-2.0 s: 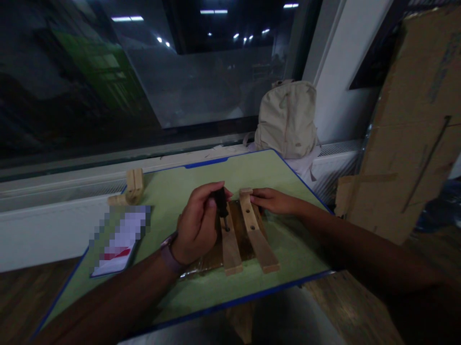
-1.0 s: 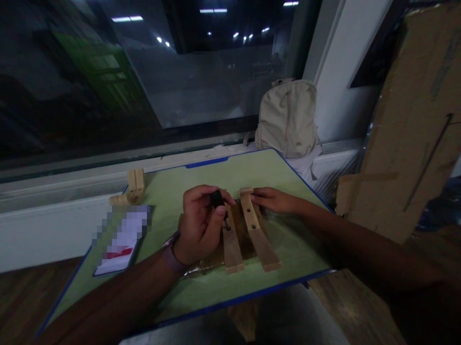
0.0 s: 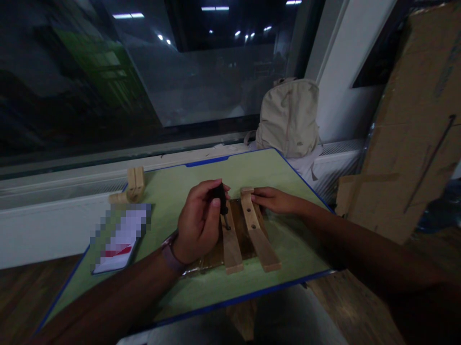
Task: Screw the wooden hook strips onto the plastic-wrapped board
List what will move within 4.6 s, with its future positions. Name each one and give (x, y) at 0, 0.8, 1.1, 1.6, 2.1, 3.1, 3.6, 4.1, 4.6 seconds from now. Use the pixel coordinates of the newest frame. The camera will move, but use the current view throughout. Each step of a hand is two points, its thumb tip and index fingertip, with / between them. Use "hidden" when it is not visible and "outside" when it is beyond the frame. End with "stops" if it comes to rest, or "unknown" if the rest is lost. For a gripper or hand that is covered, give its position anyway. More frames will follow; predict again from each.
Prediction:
left hand: (217, 203)/(220, 181) (220, 203)/(220, 182) (227, 208)/(225, 189) (228, 205)/(225, 184) (227, 206)/(224, 187) (224, 204)/(221, 185) (227, 207)/(225, 189) (226, 205)/(223, 183) (225, 203)/(225, 181)

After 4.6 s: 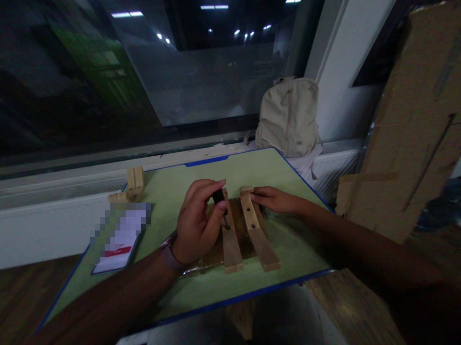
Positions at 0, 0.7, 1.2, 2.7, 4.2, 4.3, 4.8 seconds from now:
left hand: (225, 203)/(225, 181) (222, 204)/(220, 179) (226, 205)/(222, 173) (226, 202)/(231, 184) (229, 209)/(235, 188) (223, 206)/(232, 184) (219, 203)/(229, 184)

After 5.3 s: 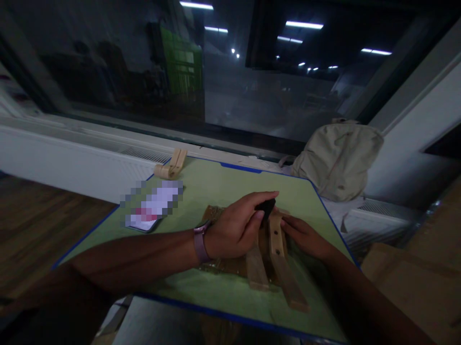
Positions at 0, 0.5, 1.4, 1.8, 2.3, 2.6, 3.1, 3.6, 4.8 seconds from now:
black-handled screwdriver: (265, 210) (264, 210) (263, 215) (265, 219) (263, 219) (263, 210) (265, 213) (262, 215) (265, 220)
left hand: (264, 215)/(281, 196) (263, 217)/(280, 199) (273, 223)/(287, 202) (282, 234)/(284, 211) (279, 231)/(281, 210) (261, 216)/(278, 201) (264, 220)/(278, 205) (264, 219)/(272, 200) (260, 215)/(274, 201)
right hand: (277, 220)/(264, 217) (277, 221)/(263, 217) (276, 220)/(263, 219) (277, 221)/(266, 220) (278, 221)/(266, 219) (278, 221)/(265, 217) (277, 220)/(264, 218) (274, 220)/(266, 228) (273, 221)/(266, 227)

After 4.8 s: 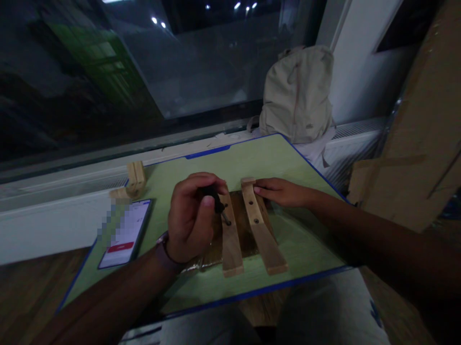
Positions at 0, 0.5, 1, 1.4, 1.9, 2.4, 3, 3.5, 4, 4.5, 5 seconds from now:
black-handled screwdriver: (217, 203) (216, 202) (219, 198) (217, 200) (217, 197) (214, 201) (216, 201) (216, 197) (209, 200) (212, 198) (207, 192)
left hand: (213, 199)/(216, 179) (213, 197)/(215, 180) (224, 204)/(217, 181) (210, 198)/(212, 179) (211, 194)/(213, 175) (207, 195)/(210, 177) (208, 196)/(215, 175) (212, 195)/(213, 169) (210, 188)/(204, 177) (224, 200)/(219, 187) (209, 194)/(219, 175)
right hand: (250, 191)/(250, 199) (250, 191)/(249, 198) (249, 191)/(248, 197) (249, 192)/(249, 199) (250, 191)/(249, 199) (250, 192)/(248, 198) (250, 192)/(248, 199) (249, 192)/(249, 198) (252, 192)/(252, 201) (250, 191)/(245, 192) (249, 190)/(245, 190)

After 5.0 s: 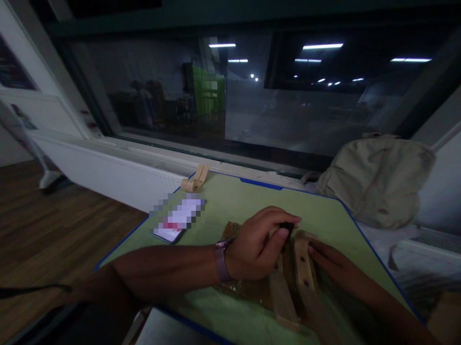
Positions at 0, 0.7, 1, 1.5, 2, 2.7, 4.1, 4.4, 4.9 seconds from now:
left hand: (287, 232)/(305, 223) (280, 233)/(293, 221) (282, 234)/(290, 219) (282, 233)/(292, 214) (282, 232)/(294, 217) (279, 229)/(294, 216) (277, 226)/(291, 213) (284, 236)/(293, 218) (284, 236)/(295, 214)
right hand: (302, 245)/(288, 240) (301, 246)/(286, 242) (299, 245)/(291, 254) (297, 246)/(290, 253) stops

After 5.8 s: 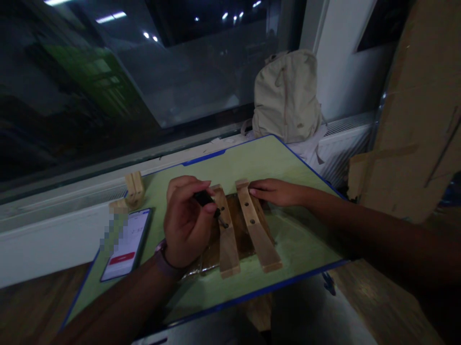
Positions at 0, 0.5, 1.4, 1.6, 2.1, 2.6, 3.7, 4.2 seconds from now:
left hand: (213, 206)/(209, 186) (218, 202)/(209, 185) (223, 206)/(213, 184) (213, 198)/(204, 167) (216, 198)/(210, 173) (217, 199)/(210, 175) (215, 204)/(211, 173) (224, 202)/(213, 178)

